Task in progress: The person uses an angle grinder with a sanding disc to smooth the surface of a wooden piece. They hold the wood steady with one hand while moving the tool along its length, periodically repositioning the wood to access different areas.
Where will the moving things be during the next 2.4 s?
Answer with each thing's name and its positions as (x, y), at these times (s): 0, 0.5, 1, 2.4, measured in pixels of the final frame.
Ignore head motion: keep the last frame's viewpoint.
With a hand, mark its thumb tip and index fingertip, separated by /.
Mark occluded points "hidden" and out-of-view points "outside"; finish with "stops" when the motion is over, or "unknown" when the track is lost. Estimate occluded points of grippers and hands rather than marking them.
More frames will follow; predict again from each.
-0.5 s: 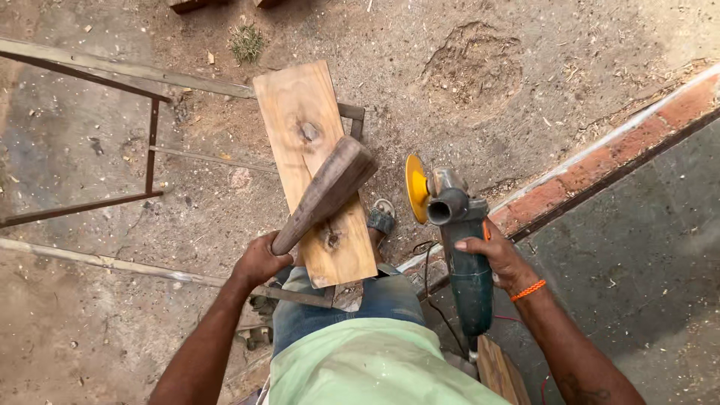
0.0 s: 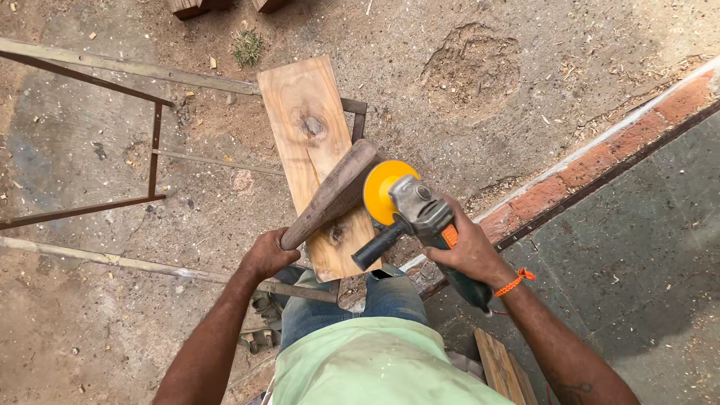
angle grinder with yellow sanding disc: (431, 228) (441, 251) (452, 238) (411, 270)
dark tapered wooden club: (333, 194) (350, 192) (296, 203) (339, 220)
left hand: (294, 256)/(294, 238) (303, 240)/(298, 217) (438, 320)/(429, 281) (303, 240)/(297, 228)
right hand: (427, 252)/(438, 196) (430, 260)/(446, 226) (448, 250)/(458, 223) (398, 293)/(434, 251)

